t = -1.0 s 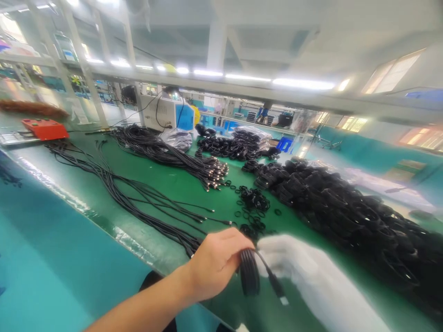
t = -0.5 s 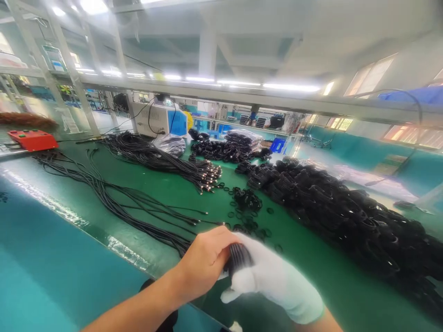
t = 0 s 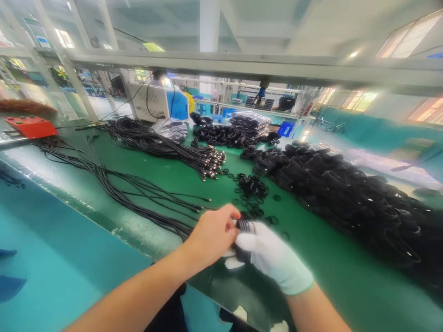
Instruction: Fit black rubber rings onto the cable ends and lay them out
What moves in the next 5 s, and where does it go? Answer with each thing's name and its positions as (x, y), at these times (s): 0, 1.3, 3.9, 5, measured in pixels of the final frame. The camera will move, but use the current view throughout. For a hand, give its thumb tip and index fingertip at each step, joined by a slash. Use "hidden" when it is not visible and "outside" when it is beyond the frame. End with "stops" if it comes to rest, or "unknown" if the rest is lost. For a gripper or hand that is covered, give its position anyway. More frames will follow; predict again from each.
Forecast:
black cable with metal plugs: (244, 240) (249, 234) (246, 238) (248, 230)
left hand: (233, 230)/(242, 221) (227, 218)/(230, 216) (220, 240)/(232, 247) (245, 217)/(255, 212)
right hand: (237, 240)/(224, 233) (243, 229)/(235, 225) (235, 250)/(231, 228) (253, 227)/(236, 220)

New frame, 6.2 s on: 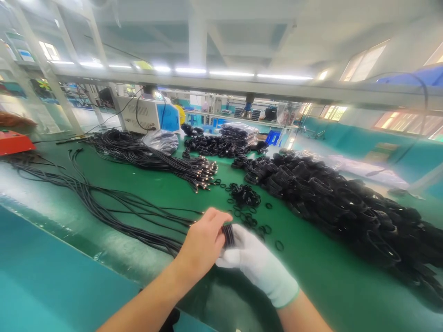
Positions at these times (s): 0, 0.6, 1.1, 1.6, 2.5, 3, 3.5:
black cable with metal plugs: (228, 236) (243, 238) (283, 235) (310, 242) hidden hidden hidden
black cable with metal plugs: hidden hidden hidden hidden hidden (160, 227) (197, 230)
left hand: (218, 234)/(233, 224) (228, 230)/(238, 214) (233, 218)/(233, 211) (229, 218)/(226, 216) (228, 224)/(229, 230) (174, 228)/(174, 228) (185, 214)/(193, 218)
right hand: (224, 259)/(220, 233) (254, 227)/(228, 236) (286, 238)/(276, 229) (327, 246)/(321, 227) unknown

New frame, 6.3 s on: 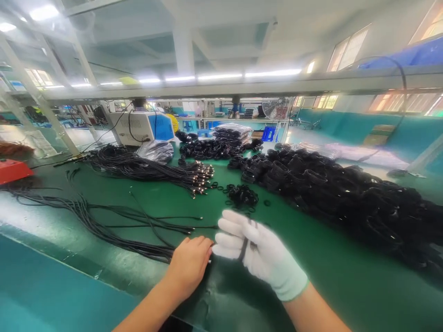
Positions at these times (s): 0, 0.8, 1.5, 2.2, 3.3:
black cable with metal plugs: (244, 245) (239, 253) (226, 262) (235, 252) (231, 269)
left hand: (208, 251)/(211, 259) (211, 241)/(215, 247) (220, 271)/(216, 275) (208, 237)/(210, 247) (225, 246)/(222, 246)
right hand: (247, 223)/(231, 216) (240, 235)/(226, 228) (220, 246)/(213, 247) (235, 234)/(223, 222) (227, 260)/(218, 263)

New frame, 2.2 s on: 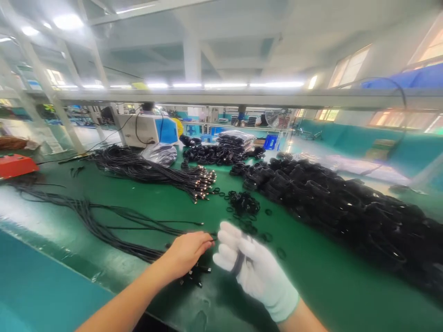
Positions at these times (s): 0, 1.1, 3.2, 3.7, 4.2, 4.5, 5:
black cable with metal plugs: (239, 259) (235, 276) (238, 299) (234, 287) (237, 261) (241, 260) (238, 270)
left hand: (211, 243)/(212, 253) (229, 252)/(226, 252) (232, 299)/(247, 287) (227, 274)/(243, 270) (229, 252)/(244, 247) (234, 249)/(239, 237) (226, 254)/(233, 248)
right hand: (240, 241)/(228, 227) (232, 266)/(222, 269) unknown

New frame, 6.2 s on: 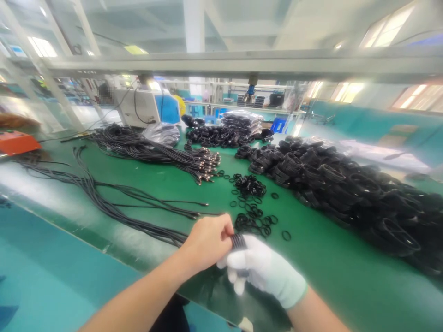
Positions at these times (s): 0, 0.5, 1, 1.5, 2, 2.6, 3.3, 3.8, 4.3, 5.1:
black cable with metal plugs: (239, 252) (284, 217) (281, 219) (257, 224) (257, 238) (242, 240) (259, 242) (252, 244) (241, 226) (237, 237)
left hand: (226, 239)/(231, 237) (235, 213)/(238, 214) (224, 215)/(227, 216) (241, 228)/(240, 233) (229, 251)/(227, 252) (236, 262)/(245, 228) (234, 243)/(234, 252) (246, 232)/(259, 222) (238, 219)/(246, 212) (227, 220)/(238, 217)
right hand: (229, 260)/(222, 255) (277, 207)/(273, 203) (274, 208)/(268, 204) (241, 225)/(246, 214) (247, 266)/(238, 239) (233, 260)/(228, 226) (259, 272)/(243, 231) (252, 257)/(229, 236) (241, 240)/(231, 222) (240, 240)/(227, 226)

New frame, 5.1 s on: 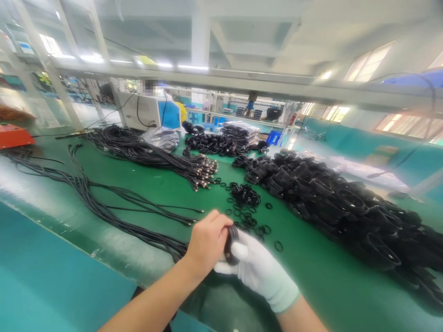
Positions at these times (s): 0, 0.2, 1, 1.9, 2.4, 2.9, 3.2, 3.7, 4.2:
black cable with metal plugs: (232, 244) (240, 243) (246, 233) hidden hidden hidden hidden hidden hidden
black cable with metal plugs: hidden hidden hidden hidden hidden (131, 214) (150, 210) (149, 200) (214, 238)
left hand: (222, 227)/(233, 225) (227, 228)/(237, 216) (215, 207)/(215, 201) (204, 223)/(207, 221) (112, 218)/(114, 214) (137, 217)/(141, 216) (153, 210)/(158, 211) (150, 200)/(157, 200) (206, 228)/(213, 226)
right hand: (235, 247)/(222, 233) (250, 232)/(226, 235) (243, 243)/(242, 223) unknown

